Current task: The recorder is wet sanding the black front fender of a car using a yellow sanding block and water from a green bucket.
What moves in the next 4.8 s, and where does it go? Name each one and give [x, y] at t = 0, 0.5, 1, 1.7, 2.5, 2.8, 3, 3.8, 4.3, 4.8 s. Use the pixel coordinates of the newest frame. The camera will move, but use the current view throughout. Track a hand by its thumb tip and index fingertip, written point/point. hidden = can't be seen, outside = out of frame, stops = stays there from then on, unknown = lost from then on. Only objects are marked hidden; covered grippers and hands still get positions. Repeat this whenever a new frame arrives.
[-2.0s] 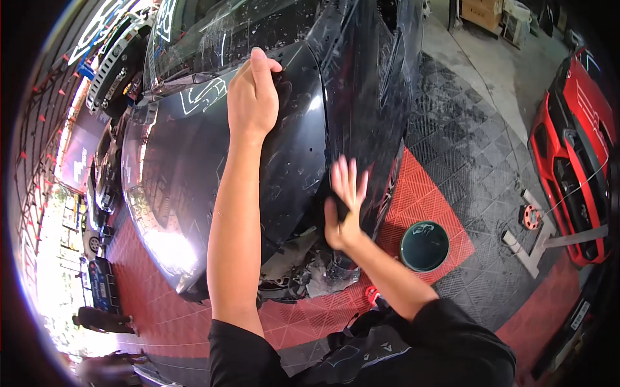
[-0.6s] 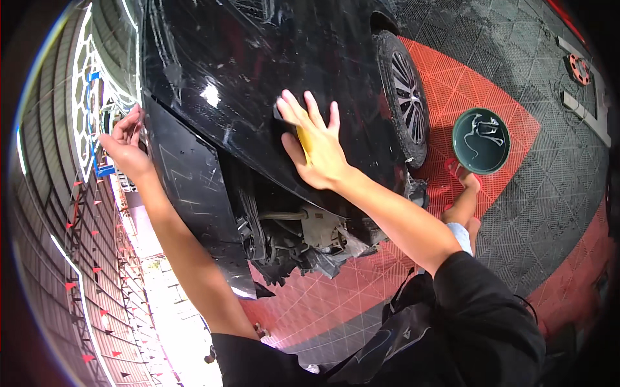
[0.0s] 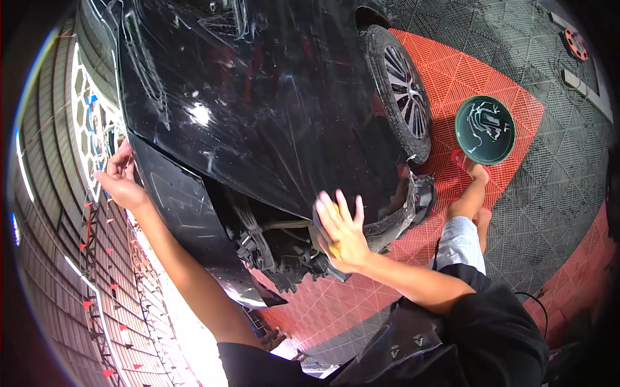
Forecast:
yellow and dark gray sandpaper pad: [329, 232] [311, 193] [284, 157] [277, 210] [330, 159] [316, 166] [333, 234] [305, 142] [307, 212] [418, 192]
left hand: [94, 174]/[124, 148] [93, 172]/[122, 143] [93, 170]/[124, 142] [93, 171]/[123, 142] [86, 174]/[110, 146] [84, 175]/[107, 147] [84, 179]/[106, 150] [84, 172]/[104, 146] [84, 171]/[107, 144] [91, 173]/[113, 145]
right hand: [313, 222]/[310, 186] [300, 191]/[289, 156] [287, 181]/[277, 141] [292, 235]/[266, 190] [316, 172]/[326, 134] [309, 183]/[308, 144] [319, 229]/[319, 189] [294, 163]/[304, 126] [310, 230]/[299, 189] [403, 209]/[397, 191]

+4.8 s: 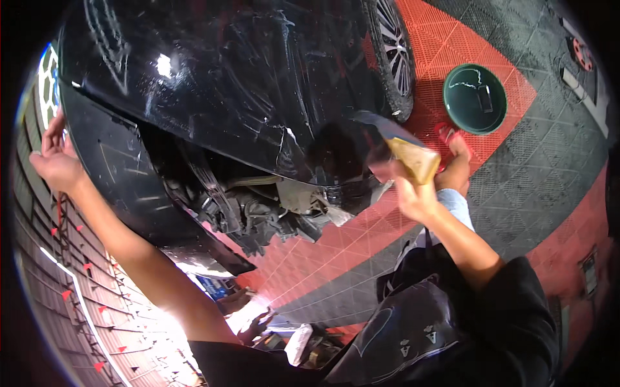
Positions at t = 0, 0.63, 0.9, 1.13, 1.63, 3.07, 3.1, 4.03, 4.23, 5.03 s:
yellow and dark gray sandpaper pad: [409, 153] [489, 150] [504, 145] [510, 142] [463, 110] [487, 129] [484, 132] [473, 120] [378, 124] [482, 138]
left hand: [37, 154]/[59, 113] [470, 169]/[464, 141] [495, 161]/[485, 149] [516, 167]/[509, 151] [501, 221]/[496, 218] [328, 128]/[317, 92] [349, 131]/[342, 98] [373, 193]/[369, 168] [375, 186]/[367, 166] [372, 140]/[368, 107]
right hand: [391, 171]/[384, 150] [493, 178]/[477, 163] [513, 160]/[504, 164] [516, 155]/[509, 168] [471, 111]/[470, 108] [484, 128]/[477, 137] [492, 121]/[486, 128] [470, 115]/[466, 117] [395, 137]/[385, 124] [486, 135]/[474, 134]

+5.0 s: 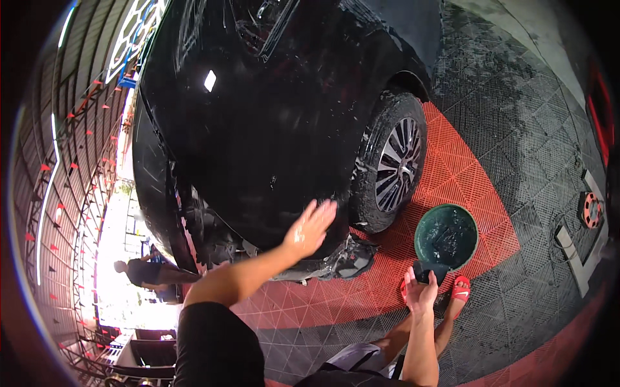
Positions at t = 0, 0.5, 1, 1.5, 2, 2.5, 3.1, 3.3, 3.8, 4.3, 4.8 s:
yellow and dark gray sandpaper pad: [429, 273] [406, 269] [439, 268] [451, 257] [441, 253] [255, 207] [260, 158] [284, 109] [322, 219] [351, 227] [342, 220]
left hand: [324, 234]/[332, 209] [326, 136]/[325, 108] [325, 281]/[328, 268] [348, 326]/[350, 318] [303, 298]/[307, 285] [161, 176]/[152, 155] [119, 155]/[121, 139] [118, 157]/[121, 144] [281, 221]/[270, 170] [325, 237]/[325, 231] [308, 233]/[320, 214]
right hand: [434, 271]/[423, 267] [408, 267]/[396, 266] [437, 264]/[432, 266] [460, 257]/[461, 259] [445, 246]/[441, 248] [249, 219]/[266, 184] [257, 183]/[272, 142] [280, 148]/[297, 119] [343, 237]/[337, 226] [361, 244]/[360, 234] [345, 219]/[333, 228]

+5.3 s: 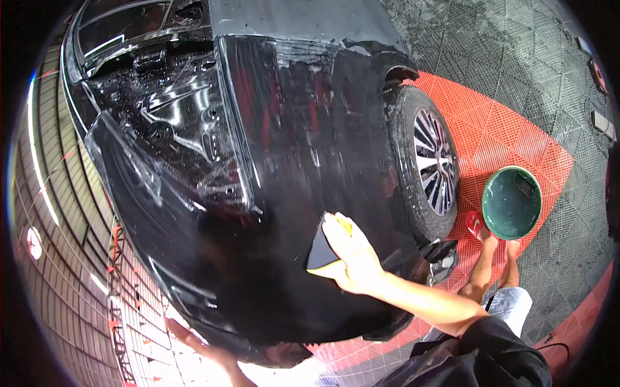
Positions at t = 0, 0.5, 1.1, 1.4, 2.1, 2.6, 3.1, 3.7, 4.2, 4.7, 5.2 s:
yellow and dark gray sandpaper pad: [326, 247] [294, 147] [308, 202] [274, 136] [291, 67] [289, 111] [311, 199] [301, 189] [293, 227] [261, 140] [255, 44]
left hand: [184, 342]/[161, 325] [197, 338]/[177, 320] [195, 340]/[186, 323] [183, 334]/[186, 317] [197, 340]/[190, 320] [196, 345]/[184, 326] [195, 343]/[181, 327] [188, 348]/[180, 332] [193, 347]/[184, 334] [198, 342]/[190, 326] [196, 336]/[187, 319]
right hand: [318, 269]/[329, 222] [290, 181]/[299, 134] [297, 204]/[301, 155] [275, 155]/[285, 111] [283, 87]/[291, 61] [290, 129]/[295, 94] [309, 220]/[310, 175] [297, 229]/[303, 173] [286, 223]/[296, 175] [262, 138]/[267, 101] [249, 64]/[271, 45]

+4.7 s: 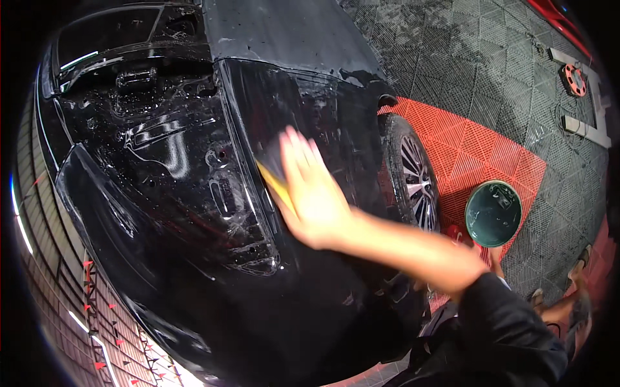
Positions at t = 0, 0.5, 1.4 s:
yellow and dark gray sandpaper pad: [278, 182] [262, 69] [283, 99]
left hand: outside/[205, 380] outside/[200, 374] [221, 378]/[198, 356]
right hand: [279, 180]/[283, 137] [257, 91]/[277, 71] [277, 133]/[284, 105]

